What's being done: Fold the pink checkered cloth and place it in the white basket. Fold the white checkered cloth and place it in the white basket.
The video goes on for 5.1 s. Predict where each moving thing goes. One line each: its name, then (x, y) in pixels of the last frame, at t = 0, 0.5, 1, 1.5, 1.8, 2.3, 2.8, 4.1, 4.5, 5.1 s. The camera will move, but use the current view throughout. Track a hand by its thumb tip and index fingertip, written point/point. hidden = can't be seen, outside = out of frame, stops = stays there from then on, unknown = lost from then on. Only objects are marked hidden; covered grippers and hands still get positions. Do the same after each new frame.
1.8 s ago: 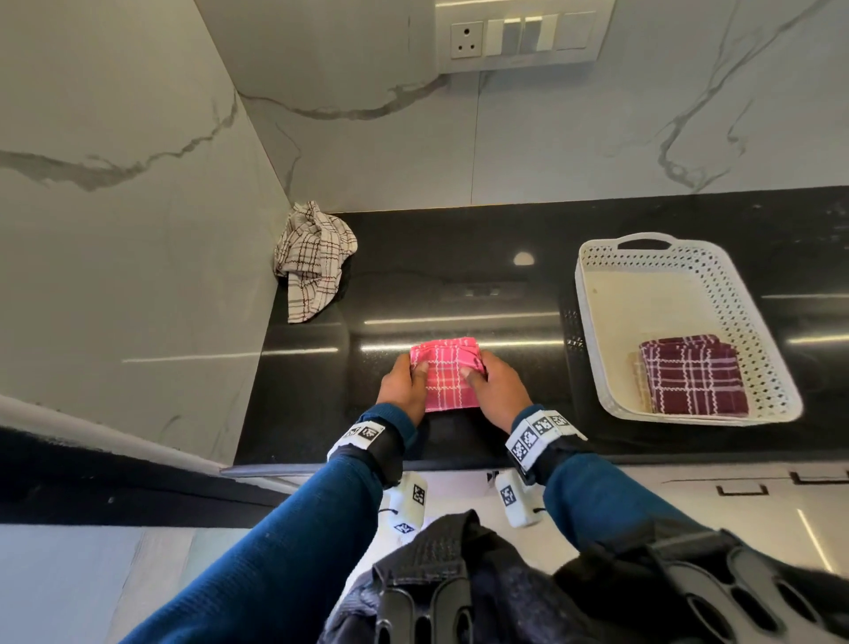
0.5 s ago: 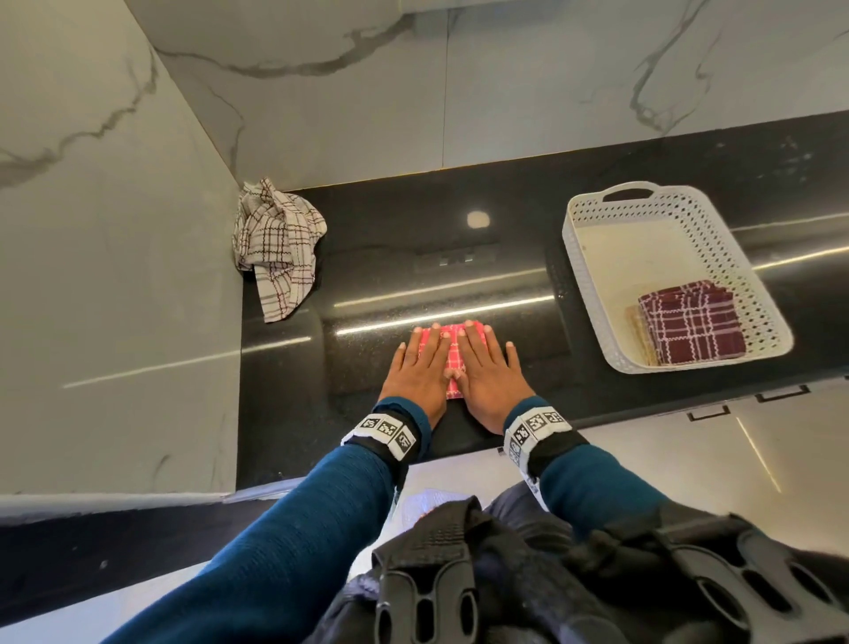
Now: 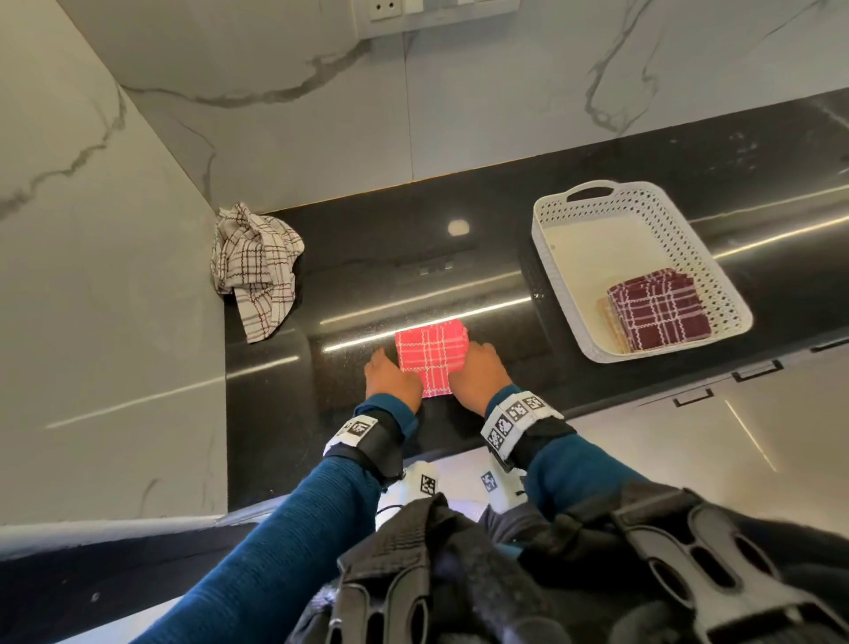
pink checkered cloth: (432, 356) (467, 347) (632, 227) (613, 261) (620, 258) (603, 257) stops
white checkered cloth: (256, 267) (256, 267) (256, 267) (256, 267) (256, 267) (256, 267) (267, 274) (371, 321) (396, 291) (337, 110)
left hand: (410, 375)/(388, 357) (454, 343)/(454, 344) (599, 246)/(596, 245) (588, 273)/(578, 281) (596, 257)/(584, 266) (308, 308)/(289, 292) (319, 346)/(316, 342) (355, 270)/(360, 260) (263, 251)/(272, 246) (31, 42)/(12, 3)
right hand: (456, 374)/(459, 369) (494, 336)/(494, 334) (649, 222)/(644, 217) (639, 261)/(638, 266) (644, 249)/(647, 253) (416, 329)/(415, 303) (414, 345)/(406, 313) (417, 285)/(413, 287) (477, 220)/(482, 234) outside

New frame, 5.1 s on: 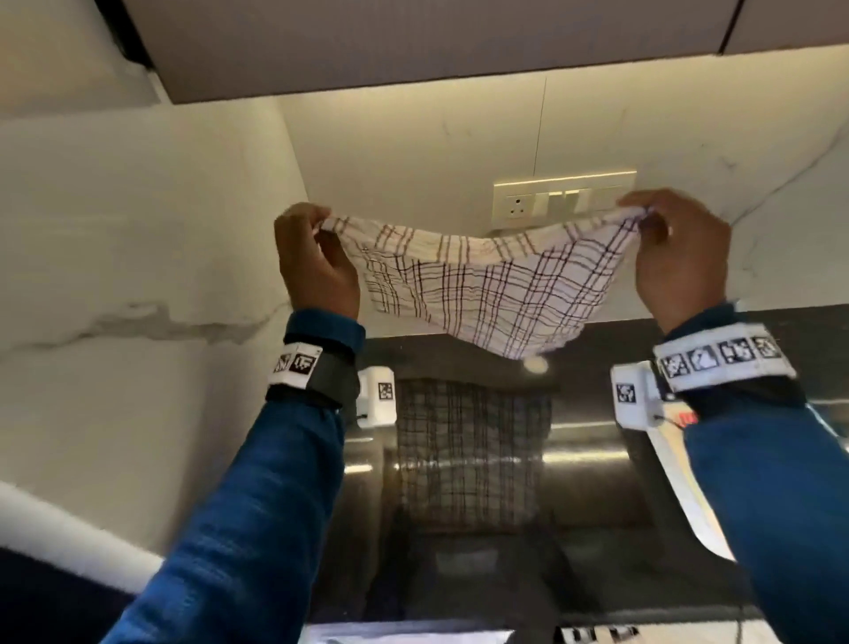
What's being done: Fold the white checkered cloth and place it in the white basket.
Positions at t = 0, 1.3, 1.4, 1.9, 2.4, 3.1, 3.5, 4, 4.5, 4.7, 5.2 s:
white checkered cloth: (484, 281) (511, 495) (503, 483) (478, 477) (476, 474) (482, 470) (474, 472) (480, 463) stops
left hand: (324, 239)/(324, 220) (355, 502)/(363, 508) (349, 458)/(356, 458) (357, 437)/(366, 436) (355, 433)/(360, 434) (474, 448)/(466, 417) (406, 445)/(385, 416) (425, 482)/(401, 446) (479, 514)/(465, 469) (443, 523)/(425, 478) (411, 468)/(409, 451)
right hand: (654, 224)/(625, 210) (655, 468)/(655, 473) (615, 413)/(612, 418) (572, 399)/(566, 404) (571, 391)/(573, 399) (476, 445)/(478, 414) (532, 422)/(554, 397) (534, 461)/(560, 429) (481, 508)/(479, 467) (517, 514)/(528, 469) (528, 478)/(546, 462)

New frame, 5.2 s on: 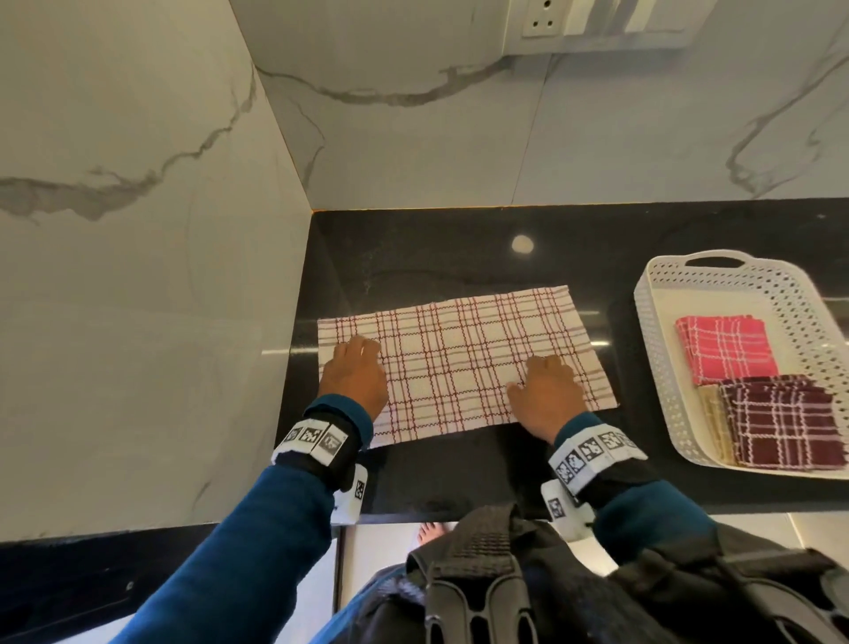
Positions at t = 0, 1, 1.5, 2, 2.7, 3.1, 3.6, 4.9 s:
white checkered cloth: (458, 364) (467, 346) (475, 357) (490, 388) (503, 466) (497, 400) (483, 380) (480, 372)
left hand: (380, 371)/(378, 352) (400, 445)/(385, 431) (412, 445)/(403, 453) (410, 491)/(426, 482) (419, 565)/(421, 556) (421, 344)/(428, 339) (421, 313)/(430, 314) (451, 375)/(470, 329)
right hand: (509, 385)/(529, 367) (520, 446)/(538, 430) (534, 461)/(547, 441) (567, 493)/(554, 492) (600, 584)/(589, 574) (581, 353)/(579, 352) (545, 323)/(545, 323) (497, 377)/(515, 336)

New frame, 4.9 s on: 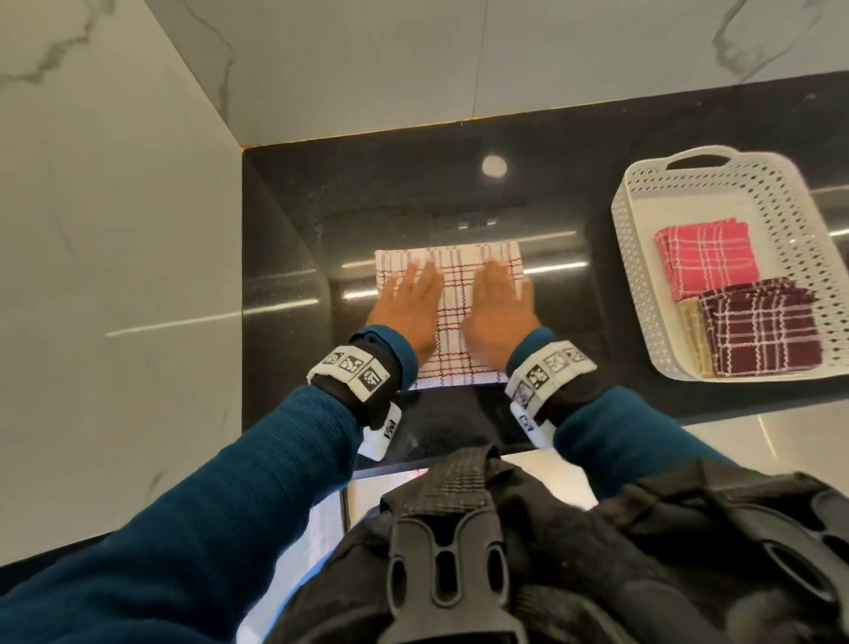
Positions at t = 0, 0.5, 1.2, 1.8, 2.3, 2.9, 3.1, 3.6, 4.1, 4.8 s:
white checkered cloth: (451, 312) (455, 314) (458, 323) (468, 356) (470, 358) (469, 342) (466, 339) (463, 332) (471, 333) (457, 331)
left hand: (420, 320)/(436, 267) (426, 359)/(416, 311) (427, 414)/(404, 366) (415, 431)/(415, 397) (411, 432)/(419, 414) (400, 335)/(385, 351) (396, 327)/(380, 338) (391, 319)/(375, 320) (402, 309)/(379, 310) (441, 348)/(407, 304)
right hand: (469, 315)/(485, 269) (506, 357)/(534, 308) (502, 414)/(519, 349) (518, 434)/(520, 386) (552, 400)/(530, 383) (535, 317)/(539, 332) (531, 307)/(529, 319) (527, 304)/(532, 308) (535, 295)/(546, 288) (484, 345)/(498, 291)

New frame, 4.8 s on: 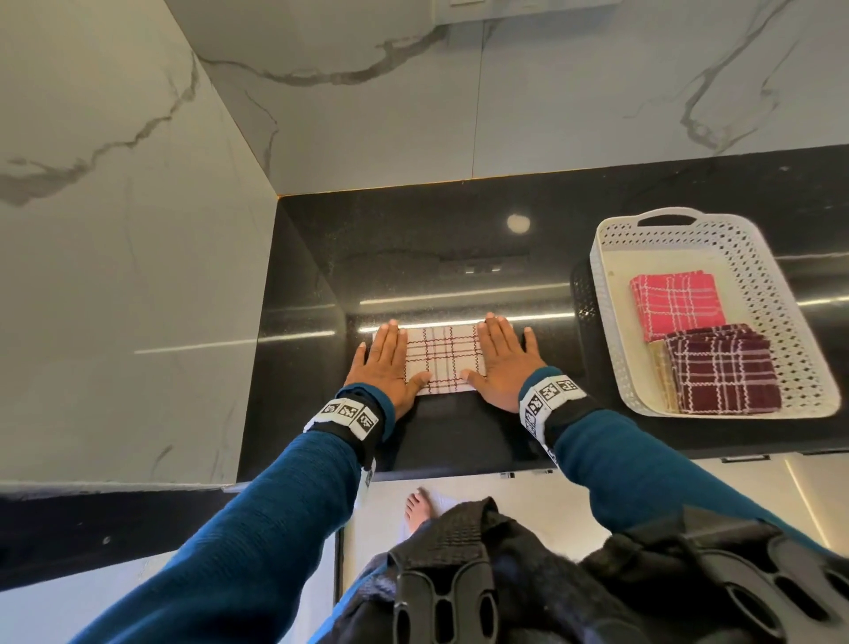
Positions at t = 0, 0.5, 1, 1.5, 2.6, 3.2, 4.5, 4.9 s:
white checkered cloth: (443, 357) (427, 375) (431, 365) (434, 372) (439, 357) (440, 353) (432, 369) (533, 325)
left hand: (426, 371)/(401, 331) (403, 414)/(422, 367) (415, 405)/(426, 369) (423, 398)/(431, 382) (405, 334)/(402, 341) (404, 333)/(389, 333) (417, 361)/(400, 370) (519, 322)/(519, 323)
right hand: (466, 372)/(484, 325) (463, 413)/(462, 409) (487, 404)/(447, 368) (462, 425)/(444, 385) (464, 329)/(468, 347) (465, 320)/(475, 348) (455, 366)/(462, 371) (569, 313)/(566, 304)

